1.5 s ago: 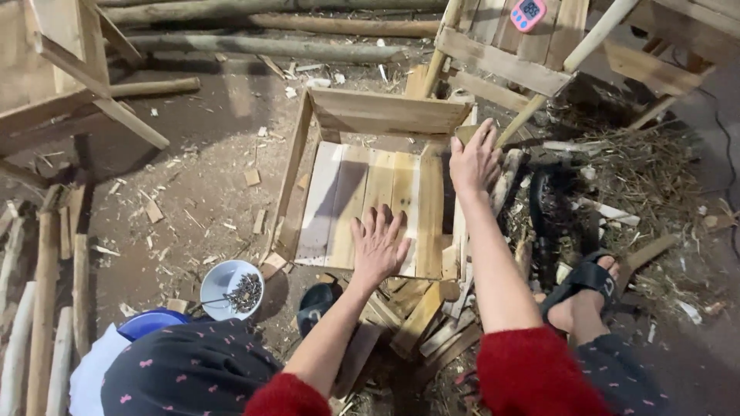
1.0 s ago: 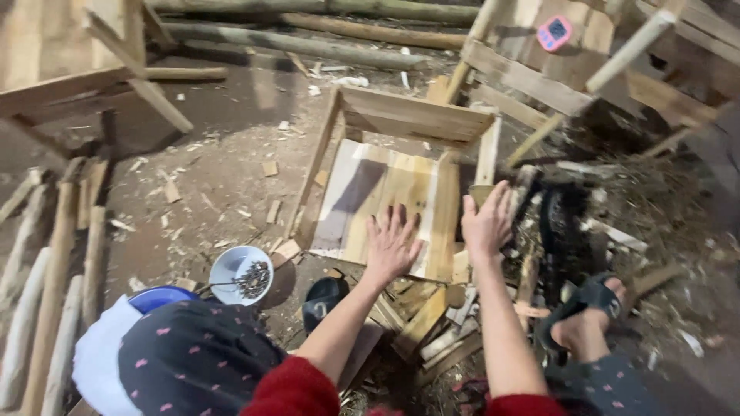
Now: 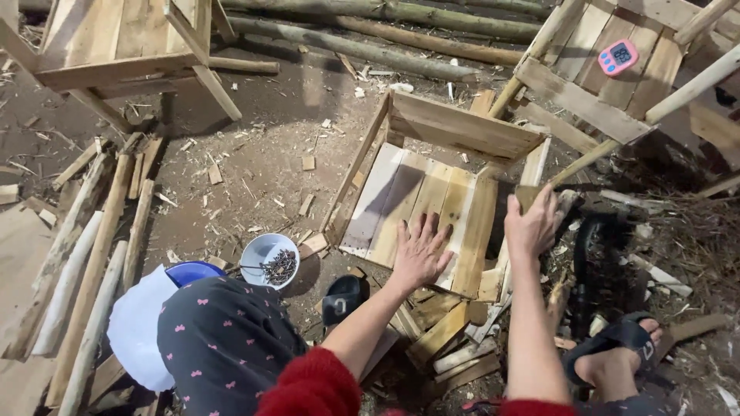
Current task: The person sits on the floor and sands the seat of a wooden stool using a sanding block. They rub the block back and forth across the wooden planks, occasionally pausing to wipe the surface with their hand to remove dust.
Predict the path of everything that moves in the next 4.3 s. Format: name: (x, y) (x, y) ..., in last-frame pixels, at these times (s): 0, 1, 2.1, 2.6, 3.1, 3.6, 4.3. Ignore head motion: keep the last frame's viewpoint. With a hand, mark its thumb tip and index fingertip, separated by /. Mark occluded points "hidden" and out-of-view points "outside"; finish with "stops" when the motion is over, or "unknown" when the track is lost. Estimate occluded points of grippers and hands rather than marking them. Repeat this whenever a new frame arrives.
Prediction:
brown sandpaper block: (530, 198) (513, 247) (512, 241) (512, 231) (525, 199) (531, 198) (531, 249)
left hand: (452, 252)/(446, 225) (450, 251)/(445, 224) (448, 250)/(443, 223) (447, 251)/(443, 225) (448, 250)/(444, 223) (449, 253)/(445, 225) (349, 196)/(334, 185)
right hand: (510, 198)/(548, 185) (495, 242)/(532, 232) (495, 239)/(532, 229) (495, 230)/(529, 222) (518, 199)/(531, 196) (513, 205)/(509, 215) (513, 263)/(497, 263)

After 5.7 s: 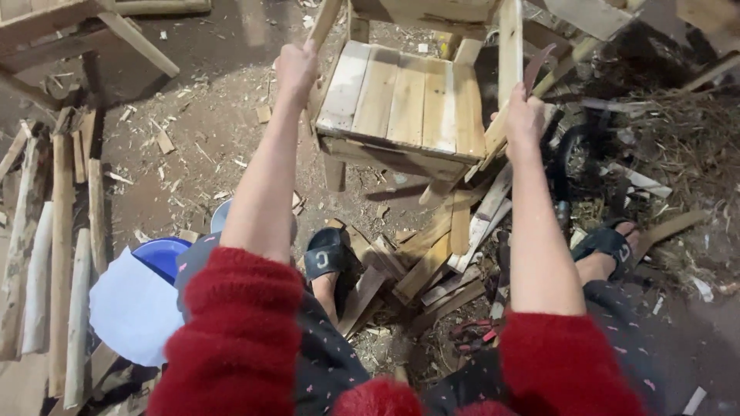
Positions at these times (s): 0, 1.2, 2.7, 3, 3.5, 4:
small wooden stool with backrest and armrests: (407, 81) (403, 107) stops
brown sandpaper block: (536, 67) (517, 135) (409, 164) (406, 161) (370, 130) (364, 93)
left hand: (312, 42)/(316, 59) (322, 138)/(317, 135) (444, 198)/(434, 167) (425, 175)/(421, 161) (381, 155)/(383, 129) (367, 116)/(373, 88)
right hand: (523, 87)/(508, 103) (504, 154)/(492, 157) (479, 157)/(506, 143) (485, 158)/(495, 162) stops

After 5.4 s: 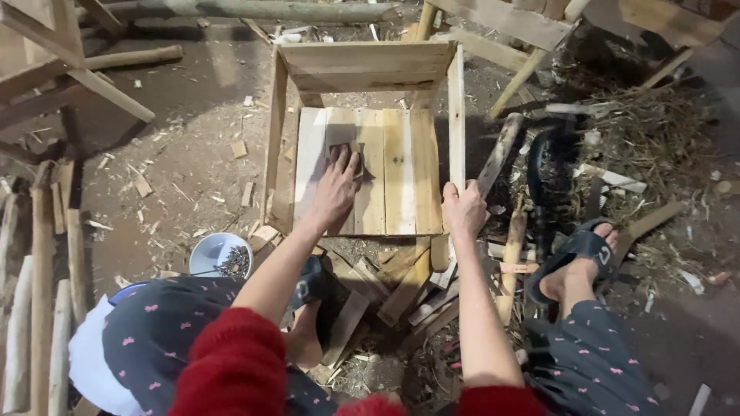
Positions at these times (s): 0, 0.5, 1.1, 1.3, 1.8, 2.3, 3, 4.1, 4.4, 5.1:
brown sandpaper block: (346, 157) (350, 138) (368, 191) (365, 208) (362, 200) (342, 193) (320, 122) (339, 132) (346, 166) (351, 192)
left hand: (358, 180)/(356, 152) (370, 163)/(364, 139) (378, 219)/(381, 195) (376, 237)/(378, 212) (374, 225)/(376, 204) (358, 204)/(360, 184) (334, 142)/(338, 128) (345, 156)/(354, 132) (352, 190)/(358, 170) (367, 213)/(365, 192)

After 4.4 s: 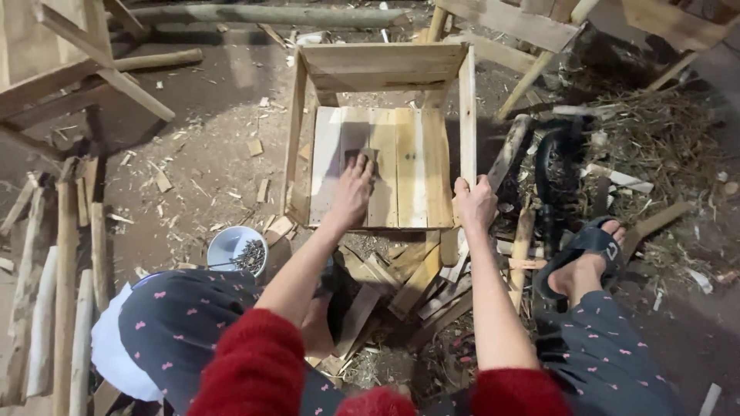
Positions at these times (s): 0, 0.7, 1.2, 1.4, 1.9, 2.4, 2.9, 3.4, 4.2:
brown sandpaper block: (362, 161) (367, 184) (366, 203) (365, 187) (368, 201) (385, 220) (414, 227) (423, 216) (323, 204)
left hand: (367, 183)/(373, 164) (382, 204)/(381, 185) (380, 228)/(377, 204) (378, 211)/(377, 188) (381, 224)/(381, 204) (396, 229)/(397, 224) (406, 219)/(406, 223) (297, 196)/(262, 192) (294, 201)/(298, 187)
right hand: (463, 181)/(470, 183) (464, 180)/(473, 182) (463, 181)/(471, 183) (462, 180)/(470, 182) (463, 180)/(471, 183) (478, 195)/(485, 198) (419, 221)/(431, 211) (408, 227)/(412, 211) (322, 219)/(320, 198)

